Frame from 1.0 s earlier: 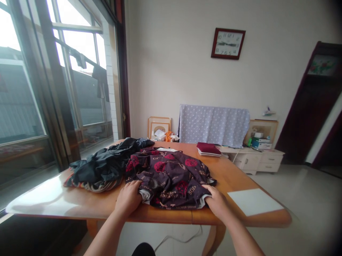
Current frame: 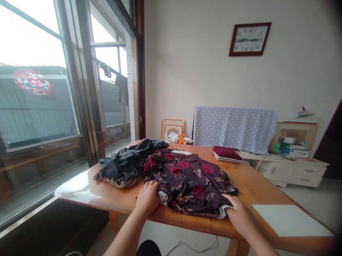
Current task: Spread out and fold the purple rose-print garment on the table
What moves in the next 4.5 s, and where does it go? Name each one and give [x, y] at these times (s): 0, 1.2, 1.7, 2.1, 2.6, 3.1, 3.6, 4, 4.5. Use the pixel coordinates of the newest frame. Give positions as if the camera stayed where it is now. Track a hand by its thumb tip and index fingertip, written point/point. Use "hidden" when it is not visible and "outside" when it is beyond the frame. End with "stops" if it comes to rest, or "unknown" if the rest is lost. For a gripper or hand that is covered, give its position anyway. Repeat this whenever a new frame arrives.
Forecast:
purple rose-print garment: [187, 183] [182, 179] [187, 175] [185, 175] [184, 175] [184, 177] [182, 172] [180, 171] [178, 168]
pile of dark teal clothes: [126, 164] [126, 164] [126, 164] [126, 164] [126, 161] [124, 161] [122, 160] [116, 167] [119, 162]
left hand: [155, 194]/[161, 184] [156, 194]/[161, 183] [173, 180]/[172, 177] [168, 166]/[168, 167] [148, 166]/[149, 159] [134, 166]/[138, 166] [148, 156]/[150, 151] [144, 153]/[143, 153] [155, 147]/[153, 142]

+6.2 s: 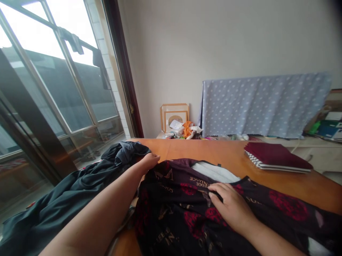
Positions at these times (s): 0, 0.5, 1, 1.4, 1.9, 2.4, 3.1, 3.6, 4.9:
purple rose-print garment: [200, 210] [206, 217] [217, 232] [219, 248] [189, 243] [167, 249] [194, 230] [199, 217] [196, 207]
left hand: [162, 158]/[160, 164] [163, 174]/[161, 175] [156, 187]/[156, 186] [134, 194]/[136, 193] [125, 181]/[137, 186] [123, 186]/[131, 182] [139, 185]/[140, 180] [165, 167]/[166, 167] [164, 156]/[164, 157]
right hand: [213, 195]/[208, 191] [214, 195]/[209, 193] [216, 195]/[209, 193] [188, 184]/[191, 190] [158, 155]/[159, 156] [116, 159]/[117, 154] [208, 162]/[209, 166] [226, 175]/[230, 177] [229, 151]/[228, 150]

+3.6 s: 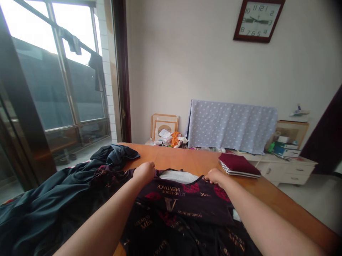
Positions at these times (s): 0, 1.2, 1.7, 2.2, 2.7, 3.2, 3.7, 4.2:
purple rose-print garment: [179, 213] [177, 203] [175, 186] [178, 191] [177, 193] [177, 194] [180, 205] [184, 220]
left hand: [154, 169]/[154, 169] [153, 160]/[153, 160] [163, 146]/[158, 136] [162, 152]/[160, 146] [146, 165]/[143, 165] [136, 164]/[133, 164] [147, 175]/[144, 173] [139, 225]/[137, 219]
right hand: [203, 178]/[206, 180] [206, 158]/[205, 158] [203, 140]/[203, 138] [203, 158]/[204, 152] [218, 176]/[218, 173] [231, 182]/[232, 184] [232, 187]/[233, 185] [247, 239]/[248, 244]

